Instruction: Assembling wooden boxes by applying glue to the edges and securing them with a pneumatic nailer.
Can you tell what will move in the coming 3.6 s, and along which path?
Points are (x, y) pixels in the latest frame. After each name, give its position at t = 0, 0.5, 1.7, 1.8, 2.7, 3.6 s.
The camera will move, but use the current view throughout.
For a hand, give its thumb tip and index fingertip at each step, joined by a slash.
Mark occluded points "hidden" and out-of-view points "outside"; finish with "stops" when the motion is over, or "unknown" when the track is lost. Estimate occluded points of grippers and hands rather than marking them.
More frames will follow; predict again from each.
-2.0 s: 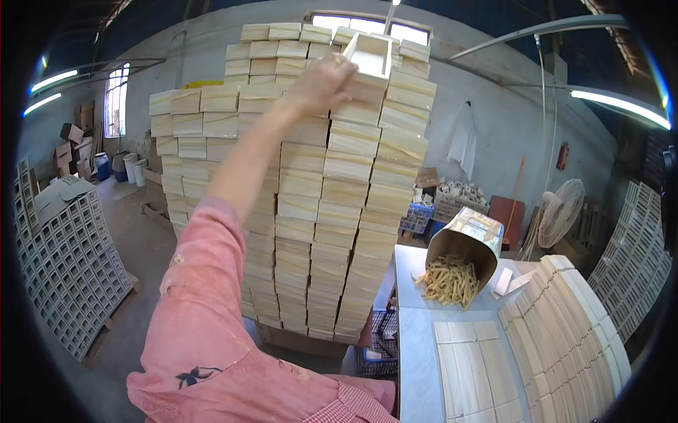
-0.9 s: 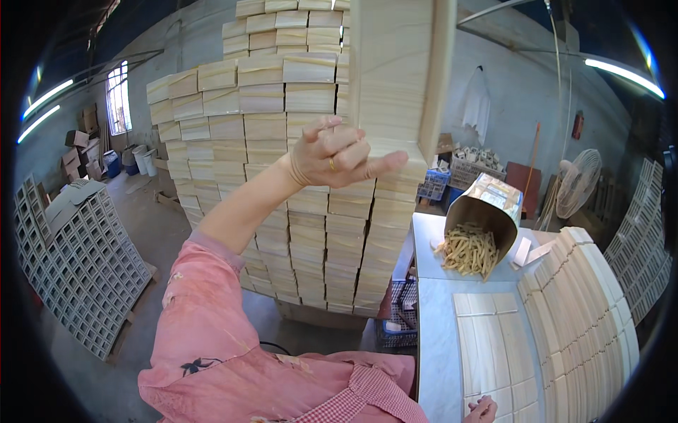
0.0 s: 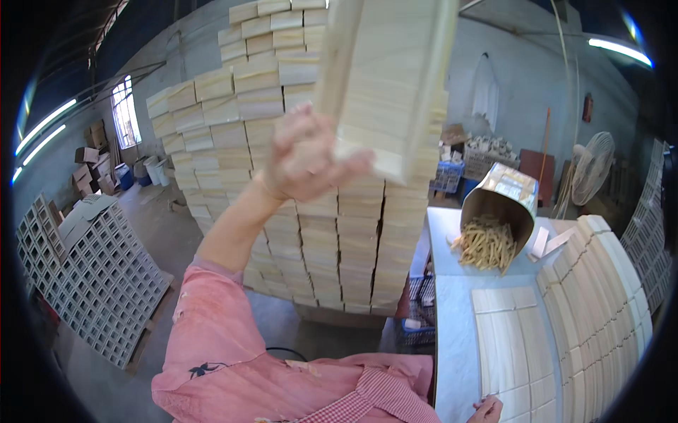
finished wooden box: (383, 85) (359, 5) hidden hidden hidden hidden
grooved wooden strip (box frame): (487, 354) (487, 354) (487, 354) (487, 354) (469, 411) (533, 386)
left hand: (357, 149)/(366, 142) (337, 25)/outside unknown
right hand: (494, 393)/(489, 392) (499, 379)/(496, 376) outside unknown

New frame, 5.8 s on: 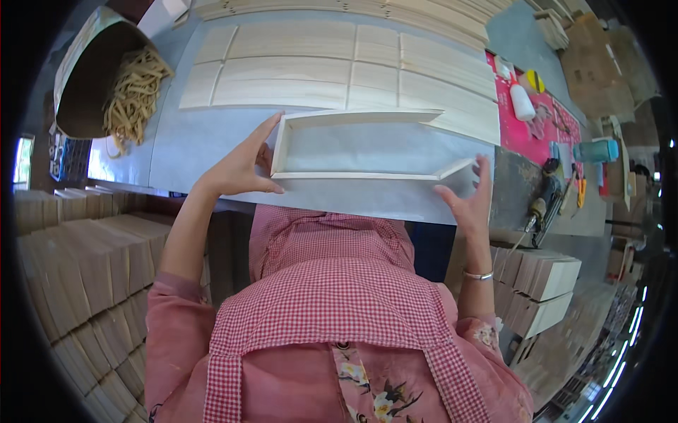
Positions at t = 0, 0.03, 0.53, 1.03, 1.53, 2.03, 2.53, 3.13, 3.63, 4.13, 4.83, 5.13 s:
grooved wooden strip (box frame): (360, 146) (361, 145) (343, 152) (329, 156) (330, 170) (347, 172) (350, 176) (373, 160) (376, 168) (372, 165) (373, 156) (373, 156)
tan rubber band: hidden hidden hidden hidden hidden hidden hidden hidden hidden (154, 84) (351, 204) (352, 217)
left hand: (279, 191)/(283, 117) (279, 190)/(283, 117) (259, 207)/(264, 135) (246, 221)/(247, 147) (256, 222)/(250, 142) (270, 206)/(283, 133) (275, 192)/(286, 132) (296, 189)/(296, 117) (193, 71)/(187, 68) (159, 84)/(159, 87) (344, 210)/(349, 203) (314, 201)/(306, 197)
right hand: (439, 189)/(481, 156) (437, 188)/(479, 154) (413, 180)/(435, 119) (404, 179)/(414, 113) (404, 202)/(414, 136) (424, 208)/(431, 151) (429, 213)/(438, 154) (442, 199)/(459, 137) (442, 200)/(462, 137) (442, 204)/(465, 141) (364, 216)/(366, 187) (379, 244)/(389, 233)

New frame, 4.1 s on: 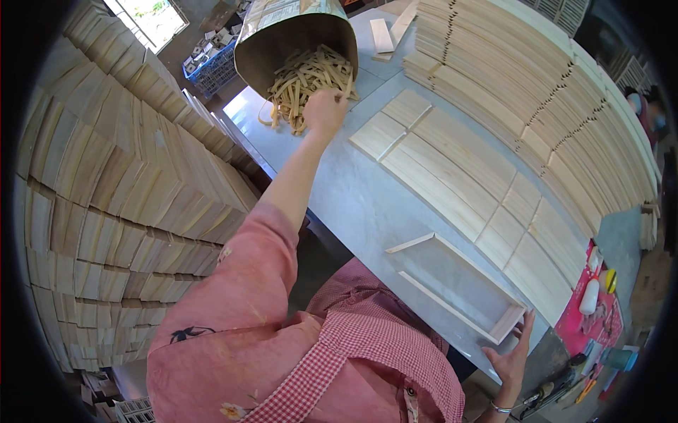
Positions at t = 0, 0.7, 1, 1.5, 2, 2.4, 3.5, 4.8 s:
grooved wooden strip (box frame): (458, 288) (474, 294) (474, 294) (474, 294) (463, 289) (457, 286) stops
tan rubber band: (337, 97) (444, 322) (435, 329) (473, 269) (467, 279) (447, 292) hidden hidden
left hand: (341, 101)/(339, 104) (439, 324)/(446, 322) (420, 303)/(416, 296) (400, 224)/(391, 203) (376, 273)/(407, 238) (385, 267)/(401, 247) (391, 250)/(402, 241) (383, 264)/(386, 256)
right hand: (485, 348)/(533, 310) (443, 333)/(461, 317) (438, 357)/(450, 354) (496, 346)/(525, 338) (482, 351)/(514, 336) (485, 342)/(506, 346) (503, 336)/(511, 332) (512, 334)/(508, 335)

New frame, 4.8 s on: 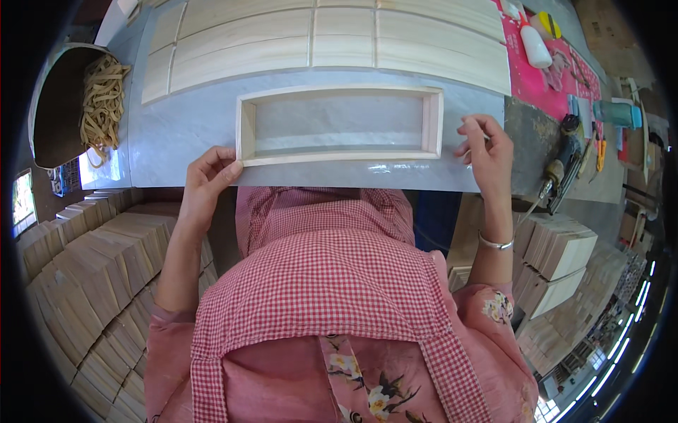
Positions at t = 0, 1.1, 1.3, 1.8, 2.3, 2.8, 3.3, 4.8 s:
grooved wooden strip (box frame): (339, 125) (333, 117) (334, 119) (333, 118) (324, 127) (324, 127) (324, 127) (317, 127)
white glue bottle with red nozzle: (535, 48) (535, 48) (535, 48) (535, 48) (535, 48) (536, 48) (522, 84) (302, 109)
left hand: (241, 173)/(241, 162) (239, 140)/(240, 127) (244, 161)/(241, 130) (242, 162)/(239, 126) (215, 173)/(215, 161) (191, 172)/(195, 166) (237, 170)/(226, 161) (260, 168)/(246, 148)
right hand: (460, 133)/(457, 136) (449, 109)/(433, 117) (438, 143)/(431, 127) (441, 148)/(435, 124) (479, 104)/(484, 84) (532, 51)/(550, 55) (547, 100)/(535, 83) (294, 129)/(310, 77)

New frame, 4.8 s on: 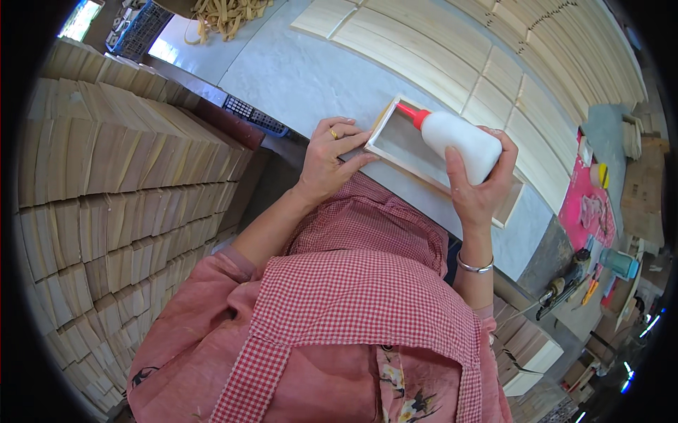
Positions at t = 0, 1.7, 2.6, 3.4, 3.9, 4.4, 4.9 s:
tan rubber band: (379, 119) hidden (402, 165) (411, 172) (427, 181) (424, 183) hidden
white glue bottle with red nozzle: (458, 143) (544, 236) (482, 223) (485, 228) (522, 272) (531, 260) (568, 223)
left hand: (369, 159)/(373, 136) (357, 153)/(362, 131) (367, 154)/(367, 132) (365, 154)/(368, 133) (361, 151)/(364, 130) (356, 150)/(360, 129) (341, 157)/(345, 133)
right hand: (446, 152)/(487, 129) (541, 237)/(566, 238) (479, 234)/(513, 216) (480, 233)/(514, 221) (520, 274)/(544, 271) (529, 261)/(552, 261) (565, 227)/(574, 232)

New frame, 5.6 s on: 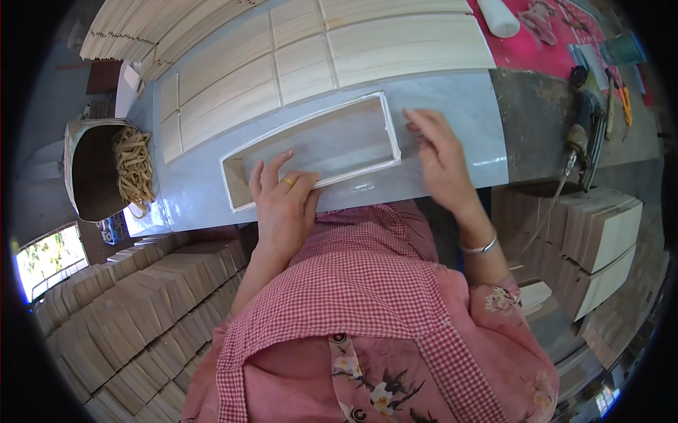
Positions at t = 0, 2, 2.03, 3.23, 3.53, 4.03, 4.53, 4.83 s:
grooved wooden strip (box frame): (312, 150) (319, 138) (319, 138) (319, 138) (319, 138) (322, 168) (347, 151) (347, 153)
pink rag: (538, 21) (560, 17) (560, 19) (546, 32) stops
thin wooden panel: hidden (644, 259) (644, 259) (644, 212) (299, 207) (235, 184) (246, 186) (248, 183)
left hand: (312, 192)/(315, 173) (499, 2)/(519, 32) (474, 9)/(495, 33) (163, 180)/(173, 163) (203, 196)/(214, 172) (208, 207)/(208, 194) (250, 208)/(240, 194) (246, 204)/(240, 196)
right hand: (426, 148)/(404, 114) (554, 15)/(565, 26) (552, 16)/(564, 26) (612, 214)/(642, 201) (325, 218)/(300, 168) (350, 188)/(288, 130) (373, 169)/(314, 115) (374, 165)/(320, 117)

